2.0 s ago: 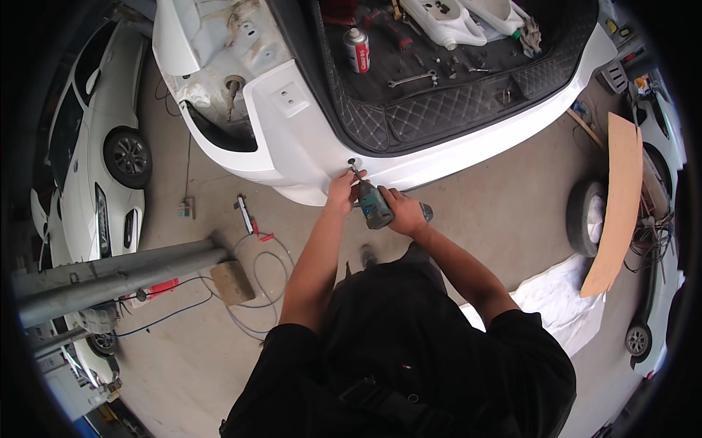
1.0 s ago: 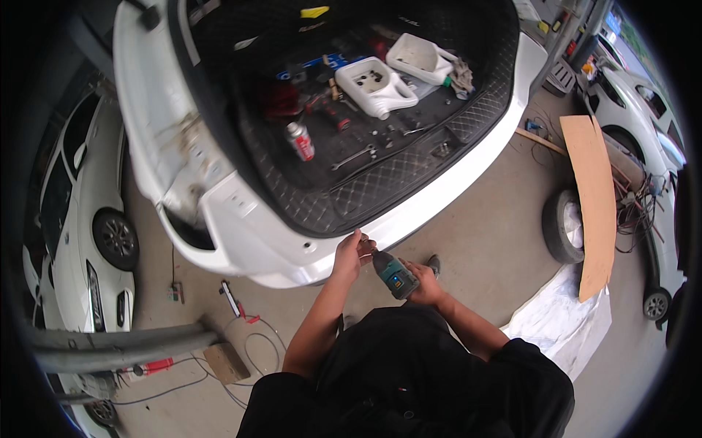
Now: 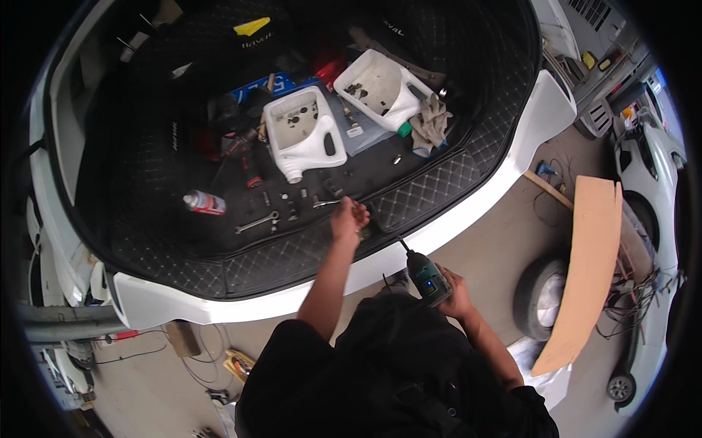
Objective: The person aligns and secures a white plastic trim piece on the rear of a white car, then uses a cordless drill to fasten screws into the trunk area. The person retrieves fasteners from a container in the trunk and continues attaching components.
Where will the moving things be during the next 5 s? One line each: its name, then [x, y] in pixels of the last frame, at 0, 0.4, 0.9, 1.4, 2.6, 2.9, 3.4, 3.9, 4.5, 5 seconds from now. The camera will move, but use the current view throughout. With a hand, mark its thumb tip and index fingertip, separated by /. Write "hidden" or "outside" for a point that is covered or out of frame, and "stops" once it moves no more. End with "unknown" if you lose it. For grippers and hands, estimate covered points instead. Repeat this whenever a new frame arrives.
teal cordless impact driver: [427, 278] [483, 247] [480, 220] [472, 217] [467, 203] [460, 213] [460, 207] [465, 215] [466, 216] [470, 223]
silver socket: hidden hidden hidden hidden [423, 171] [422, 182] [415, 176] [401, 171] [422, 181] [434, 192]
left hand: [347, 199]/[358, 204] [287, 130]/[289, 139] [332, 196]/[316, 185] [318, 198]/[305, 193] [412, 166]/[417, 162] [415, 176]/[419, 175] [406, 174]/[412, 171] [394, 166]/[403, 170] [414, 172]/[418, 178] [341, 190]/[319, 176]
right hand: [429, 293]/[434, 263] [481, 262]/[484, 259] [483, 235]/[484, 224] [474, 232]/[474, 222] [469, 227]/[466, 205] [463, 231]/[461, 194] [460, 232]/[455, 213] [467, 234]/[463, 193] [470, 232]/[466, 195] [470, 245]/[467, 214]

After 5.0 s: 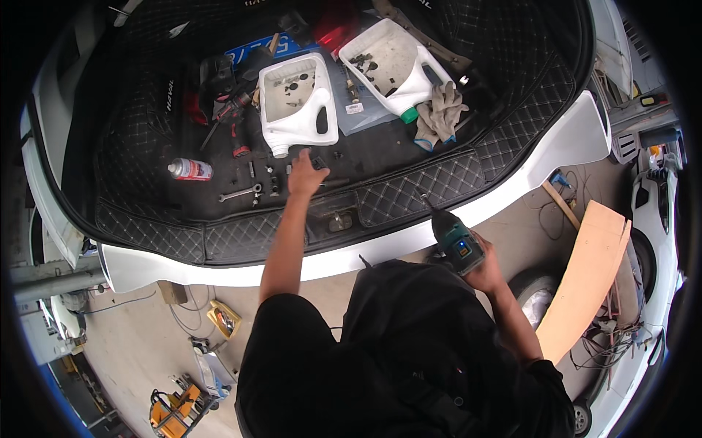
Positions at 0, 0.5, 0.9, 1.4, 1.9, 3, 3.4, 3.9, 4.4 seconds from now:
teal cordless impact driver: [456, 241] [440, 254] [416, 274] [335, 370] [269, 394] [184, 358] [188, 369] [190, 369] [184, 352]
silver socket: [424, 198] [411, 210] [383, 228] [305, 329] [234, 358] [159, 318] [160, 324] [165, 322] [160, 311]
dark gray plastic bracket: [319, 163] [321, 166] [327, 193] [294, 303] [233, 336] [160, 304] [154, 310] [160, 314] [155, 303]
left hand: [329, 171]/[309, 152] [325, 177]/[313, 158] [333, 205]/[320, 182] [301, 319]/[294, 290] [244, 349]/[231, 327] [165, 313]/[154, 298] [159, 315]/[146, 308] [166, 324]/[154, 313] [161, 312]/[150, 302]
right hand: [450, 265]/[456, 230] [433, 277]/[442, 244] [406, 299]/[413, 273] [331, 381]/[340, 361] [269, 402]/[268, 386] [185, 365]/[181, 351] [189, 371]/[181, 355] [192, 369]/[183, 353] [186, 359]/[179, 343]

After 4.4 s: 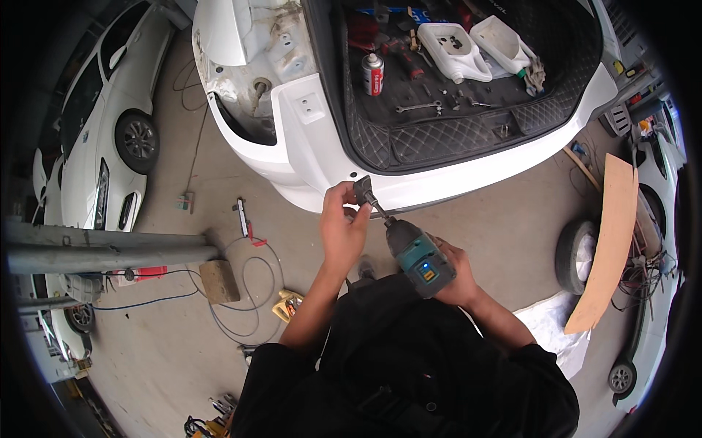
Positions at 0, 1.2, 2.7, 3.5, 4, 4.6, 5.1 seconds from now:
teal cordless impact driver: [419, 257] [397, 226] [350, 163] [344, 169] [345, 168] [340, 168] [347, 179]
silver socket: [372, 199] [358, 173] [322, 117] [321, 117] [319, 118] [316, 116] [319, 126]
dark gray plastic bracket: [362, 188] [351, 160] [312, 109] [306, 107] stops
left hand: [364, 207]/[352, 186] [354, 180]/[340, 158] [315, 133]/[337, 123] [311, 124]/[326, 114] [309, 123]/[323, 115] [309, 124]/[325, 115] [314, 127]/[328, 118]
right hand: [416, 275]/[418, 238] [397, 248]/[405, 202] [343, 184]/[351, 153] [341, 187]/[353, 146] [340, 185]/[353, 145] [345, 181]/[349, 143] [350, 193]/[357, 156]

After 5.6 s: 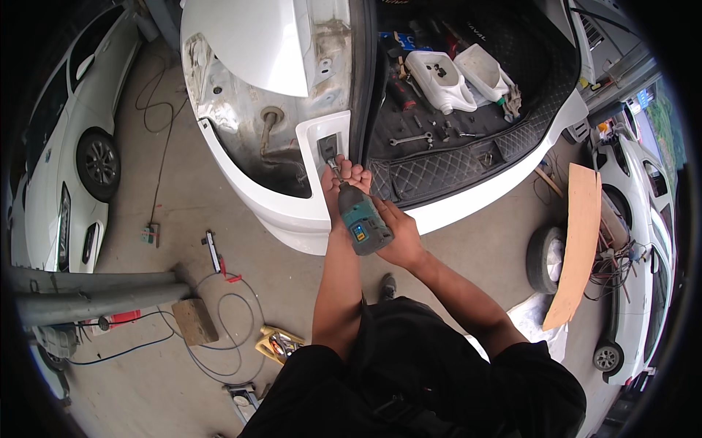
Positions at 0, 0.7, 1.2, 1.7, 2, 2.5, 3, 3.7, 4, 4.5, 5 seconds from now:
teal cordless impact driver: [364, 219] [358, 217] [356, 217] [356, 218] [357, 221] [360, 216] [352, 210] [350, 210] [336, 207] [335, 206] [353, 213]
left hand: [326, 167]/[338, 158] [323, 167]/[339, 158] [321, 166]/[338, 157] [318, 164]/[337, 158] [321, 166]/[339, 160] [324, 161]/[340, 157] [322, 158]/[335, 151] [319, 153]/[332, 151] [307, 153]/[321, 150] [316, 157]/[330, 153] [320, 158]/[337, 158]
right hand: [368, 232]/[373, 195] [364, 229]/[369, 193] [364, 230]/[370, 192] [365, 229]/[369, 193] [371, 233]/[371, 195] [366, 227]/[372, 190] [374, 217]/[371, 182] [366, 220]/[368, 185] [359, 212]/[359, 181] [351, 220]/[356, 183] [362, 228]/[371, 190]

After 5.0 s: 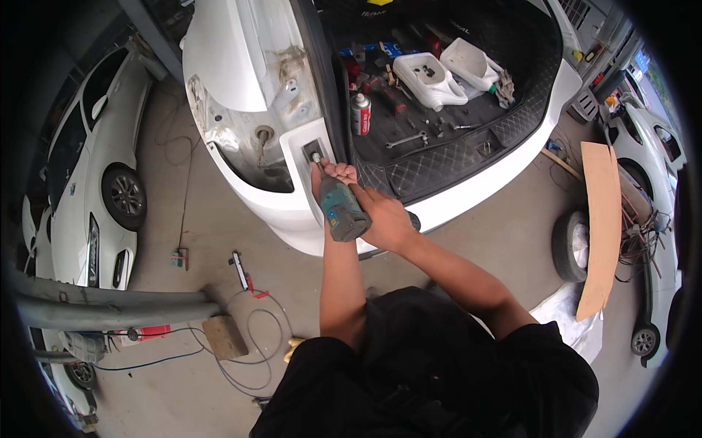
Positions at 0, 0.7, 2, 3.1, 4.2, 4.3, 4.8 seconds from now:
teal cordless impact driver: [343, 208] [439, 191] [463, 187] [448, 224] [554, 174] [555, 168] [574, 127]
silver socket: [316, 158] [386, 137] [406, 138] hidden [542, 147] [543, 141] [561, 102]
dark gray plastic bracket: hidden hidden hidden hidden [434, 130] [440, 126] [543, 104]
left hand: [311, 164]/[324, 162] [324, 171]/[340, 165] [302, 159]/[317, 155] [388, 191]/[398, 193] [437, 128]/[428, 131] [445, 124]/[436, 127] [546, 107]/[542, 104]
right hand: [354, 221]/[356, 185] [420, 216]/[423, 198] [444, 212]/[439, 191] [444, 241]/[452, 213] [557, 183]/[558, 170] [558, 177]/[558, 163] [575, 134]/[574, 122]

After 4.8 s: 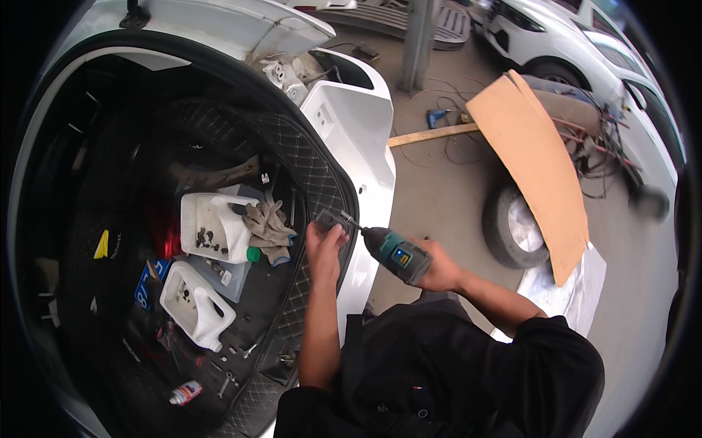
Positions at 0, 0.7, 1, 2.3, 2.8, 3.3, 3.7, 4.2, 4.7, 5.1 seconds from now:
teal cordless impact driver: [396, 254] [408, 156] [399, 148] [379, 147] [385, 151] [388, 150] [386, 149] [385, 147] [379, 150] [387, 153]
silver socket: [347, 217] [353, 142] [350, 136] [327, 135] [330, 137] [332, 137] [331, 136] [328, 132] [325, 131] [332, 135]
dark gray plastic bracket: [328, 221] [336, 154] [334, 148] [316, 129] stops
left hand: [335, 228]/[328, 221] [349, 157]/[338, 155] [347, 152]/[336, 149] [313, 131]/[331, 130] [321, 126]/[334, 131] [320, 125]/[335, 130] [318, 127]/[332, 130] [316, 126]/[330, 130] [322, 134]/[337, 129] [328, 138]/[338, 134]
right hand: [400, 277]/[394, 238] [418, 171]/[402, 150] [408, 165]/[402, 154] [379, 169]/[375, 161] [385, 173]/[380, 161] [388, 174]/[381, 160] [388, 172]/[380, 159] [388, 165]/[380, 151] [387, 165]/[374, 143] [394, 170]/[388, 157]

